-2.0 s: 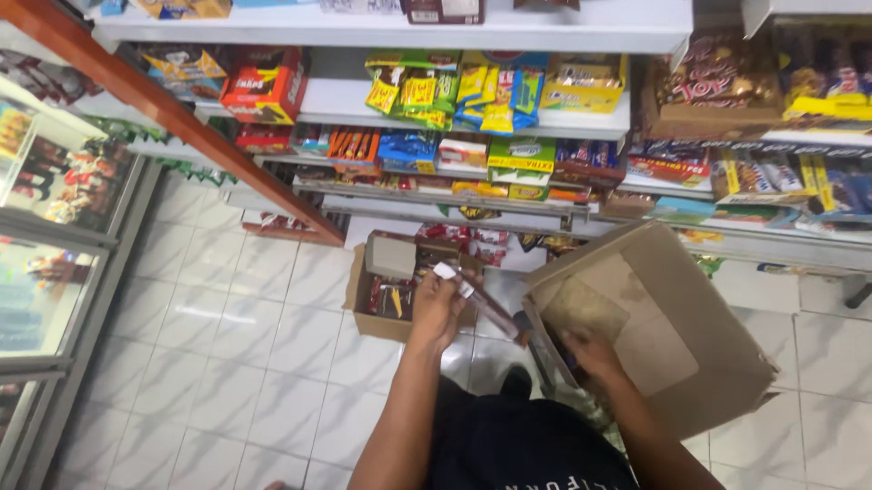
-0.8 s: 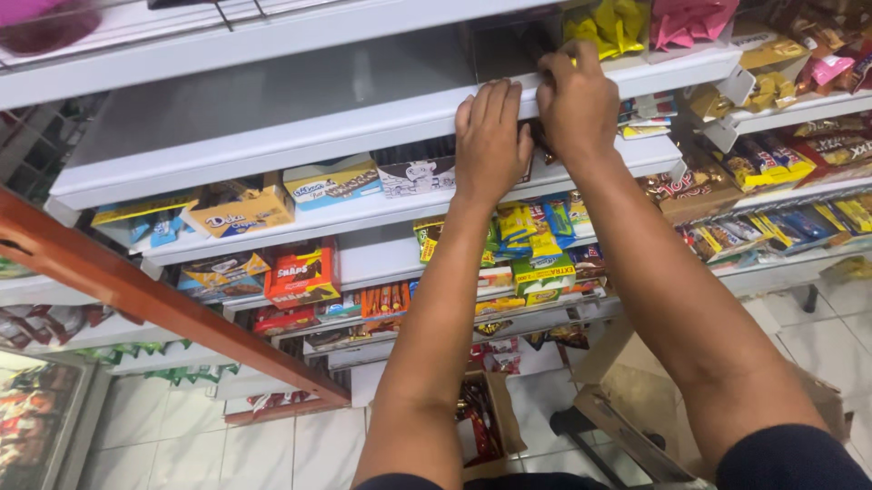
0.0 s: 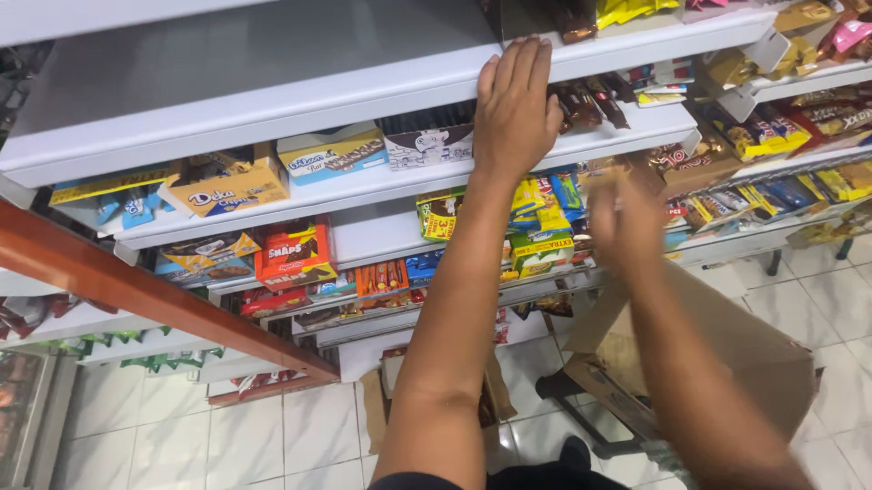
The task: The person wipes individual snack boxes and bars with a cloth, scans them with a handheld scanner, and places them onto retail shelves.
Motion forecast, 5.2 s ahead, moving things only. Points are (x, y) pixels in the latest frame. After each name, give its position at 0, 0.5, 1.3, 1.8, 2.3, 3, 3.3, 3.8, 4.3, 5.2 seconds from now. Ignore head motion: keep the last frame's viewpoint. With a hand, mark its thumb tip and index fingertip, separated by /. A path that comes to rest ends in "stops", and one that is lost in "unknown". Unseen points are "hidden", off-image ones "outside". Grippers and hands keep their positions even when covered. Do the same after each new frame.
brown snack bar with orange ends: hidden hidden hidden hidden hidden hidden hidden (436, 350) (456, 433) (504, 468)
green and white checked cloth: (700, 464) (700, 464) (700, 464) (700, 464) (700, 464) (700, 464) (700, 464) (700, 464) (700, 464) outside
right hand: (595, 204)/(589, 199) (617, 458)/(610, 465) (468, 394)/(470, 392) unknown

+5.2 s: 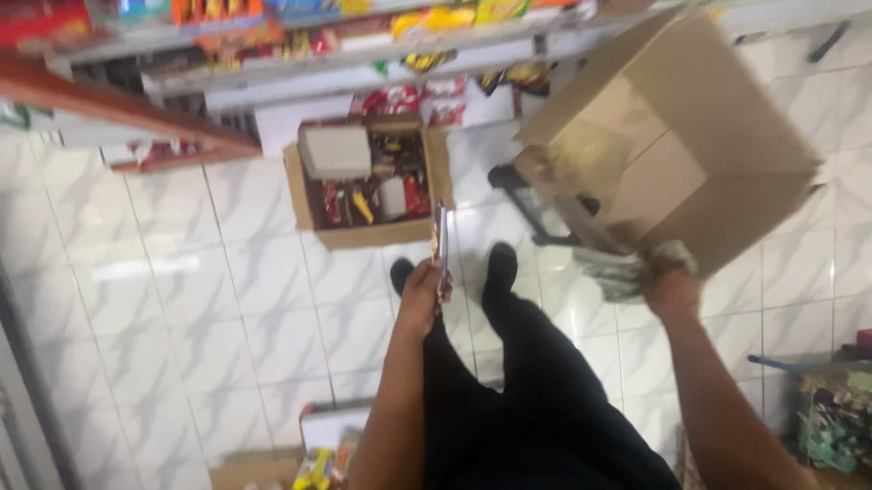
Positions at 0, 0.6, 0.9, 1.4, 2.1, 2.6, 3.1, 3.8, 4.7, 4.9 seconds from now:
brown snack bar with orange ends: (440, 253) (625, 222) (572, 198) (377, 243) (306, 330) (274, 305) (342, 324) (315, 396) (299, 408) (293, 398)
green and white checked cloth: (627, 269) (597, 243) (580, 240) (549, 231) (384, 285) (269, 268) (315, 283) (297, 347) (263, 403) (262, 402)
left hand: (438, 259)/(445, 262) (639, 266)/(621, 231) (589, 238)/(576, 238) (442, 267)/(434, 269) (348, 375)/(335, 361) (294, 365)/(280, 351) (232, 393)/(237, 373) (224, 380)/(202, 351) (170, 390)/(169, 380) (161, 389)/(167, 378)
right hand: (637, 271)/(648, 253) (669, 266)/(667, 255) (675, 248)/(674, 235) (649, 221)/(641, 194) (378, 281)/(362, 261) (299, 295)/(289, 295) (326, 263)/(302, 262) (281, 310)/(269, 312) (274, 341)/(257, 332) (282, 326)/(260, 322)

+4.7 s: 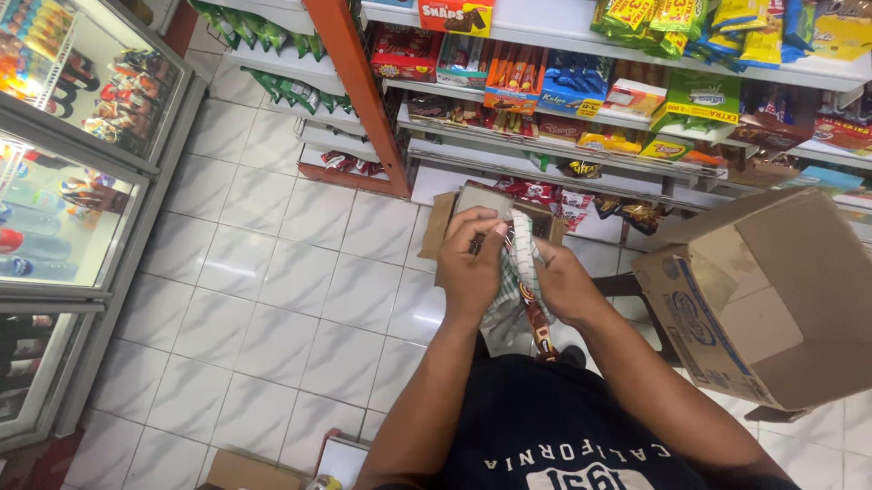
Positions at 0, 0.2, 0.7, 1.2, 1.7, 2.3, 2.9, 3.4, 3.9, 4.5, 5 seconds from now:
brown snack bar with orange ends: (530, 297) (526, 290) (531, 304) (499, 251) (508, 260) (610, 273) (662, 314) (692, 316) (691, 315) (709, 275) (721, 278)
green and white checked cloth: (515, 279) (517, 277) (531, 263) (509, 312) (524, 326) (615, 355) (749, 398) (719, 383) stops
black handheld barcode scanner: hidden hidden hidden hidden hidden (676, 323) (676, 323) (652, 293) (668, 294) (827, 315) (741, 324)
left hand: (502, 227)/(501, 223) (496, 225)/(495, 224) (511, 225)/(509, 225) (484, 215)/(487, 211) (485, 217)/(500, 210) (624, 243)/(633, 250) (672, 303)/(666, 298) (700, 310)/(691, 314) (687, 294)/(691, 297) (715, 256)/(718, 257) (738, 261)/(731, 274)
right hand: (521, 255)/(504, 248) (530, 249)/(507, 245) (530, 248)/(512, 249) (520, 286)/(502, 276) (527, 307)/(513, 299) (632, 350)/(615, 348) (791, 374)/(833, 382) (661, 304)/(663, 299) (671, 298)/(679, 290) (832, 353)/(817, 336) (758, 368)/(754, 343)

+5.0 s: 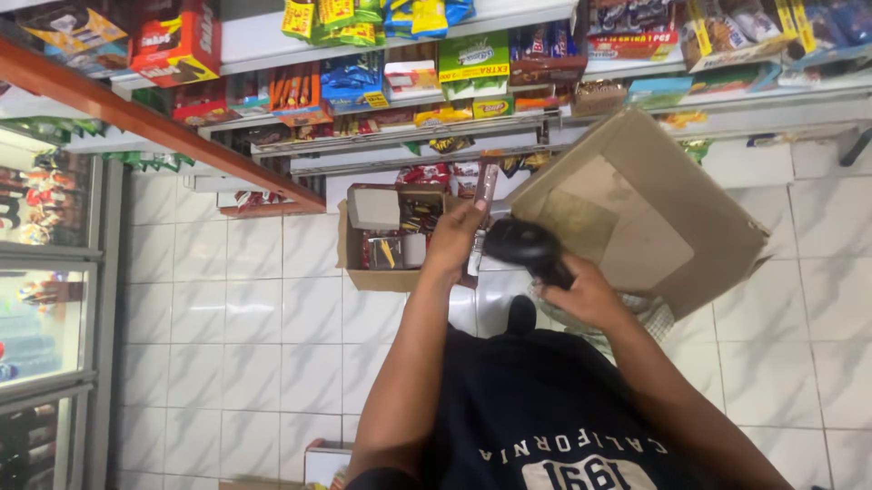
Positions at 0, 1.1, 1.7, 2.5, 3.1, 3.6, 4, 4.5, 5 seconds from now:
brown snack bar with orange ends: (481, 218) (442, 267) (442, 222) outside outside outside outside outside hidden
black handheld barcode scanner: (529, 250) (591, 267) (564, 274) (530, 244) stops
left hand: (484, 199)/(495, 210) (449, 262)/(450, 255) (437, 215)/(449, 220) outside outside outside outside outside outside
right hand: (541, 290)/(539, 267) (579, 282)/(592, 278) (566, 279)/(569, 278) outside outside outside outside outside (492, 300)/(493, 295)

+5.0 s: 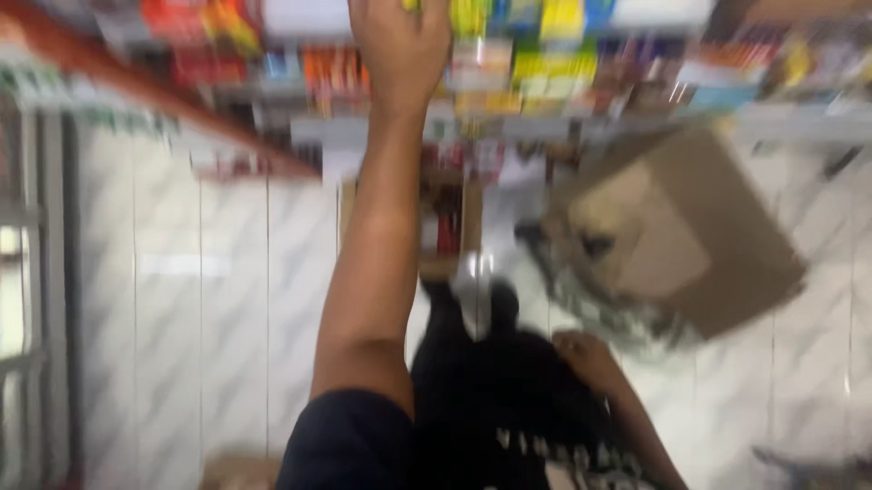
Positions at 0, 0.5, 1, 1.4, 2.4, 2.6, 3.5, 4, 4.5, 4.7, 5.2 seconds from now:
brown snack bar with orange ends: hidden hidden hidden hidden (423, 230) (426, 272) (527, 335) (599, 357) (581, 346) (568, 340) (446, 364)
green and white checked cloth: (613, 316) (613, 316) (613, 316) (613, 316) (613, 316) (613, 316) (616, 346) (634, 379) (612, 354) (582, 332) (441, 314)
left hand: (427, 42)/(408, 36) (476, 355)/(476, 354) (464, 335)/(471, 337) (449, 320)/(455, 320) (451, 314)/(455, 318) (438, 318)/(448, 321) (532, 350)/(526, 349) (599, 367)/(596, 368) (570, 373)/(581, 353) (555, 376)/(559, 361) (451, 394)/(456, 390)
right hand: (557, 338)/(553, 331) (543, 298)/(542, 294) (474, 324)/(476, 329) (454, 266)/(455, 269) (431, 247)/(432, 243) (442, 291)/(445, 291) (641, 368)/(657, 374) (687, 391)/(681, 383) (589, 361)/(580, 356) (571, 340)/(558, 341) (451, 338)/(444, 338)

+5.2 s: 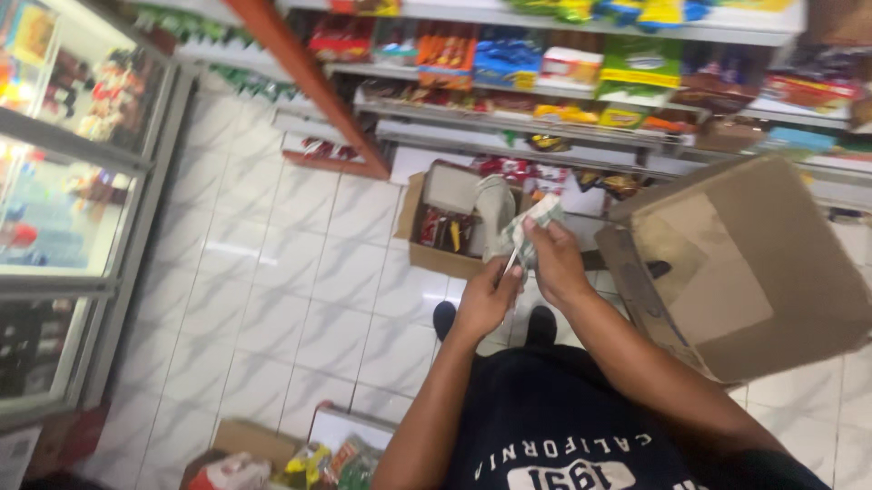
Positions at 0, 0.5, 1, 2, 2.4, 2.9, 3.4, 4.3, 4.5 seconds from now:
brown snack bar with orange ends: (520, 245) (431, 250) (427, 242) (395, 277) (387, 305) (421, 253) (484, 240) (539, 318) (542, 321)
green and white checked cloth: (515, 225) (432, 232) (413, 228) (393, 236) (372, 275) (435, 299) (589, 351) (706, 321) (706, 321)
black handheld barcode scanner: (657, 269) (657, 269) (657, 269) (657, 269) (657, 269) (657, 269) (657, 269) (617, 250) (632, 257)
left hand: (519, 270)/(521, 274) (427, 271)/(432, 273) (421, 269)/(428, 271) (368, 231)/(375, 227) (358, 232)/(367, 236) (422, 219)/(437, 236) (488, 215)/(490, 215) (542, 299)/(539, 299) (543, 300)/(543, 300)
right hand: (531, 224)/(522, 226) (461, 196)/(452, 205) (448, 203)/(438, 206) (399, 219)/(391, 231) (370, 254)/(373, 261) (430, 282)/(430, 290) (659, 349)/(664, 348) (627, 251)/(632, 247) (628, 246)/(630, 240)

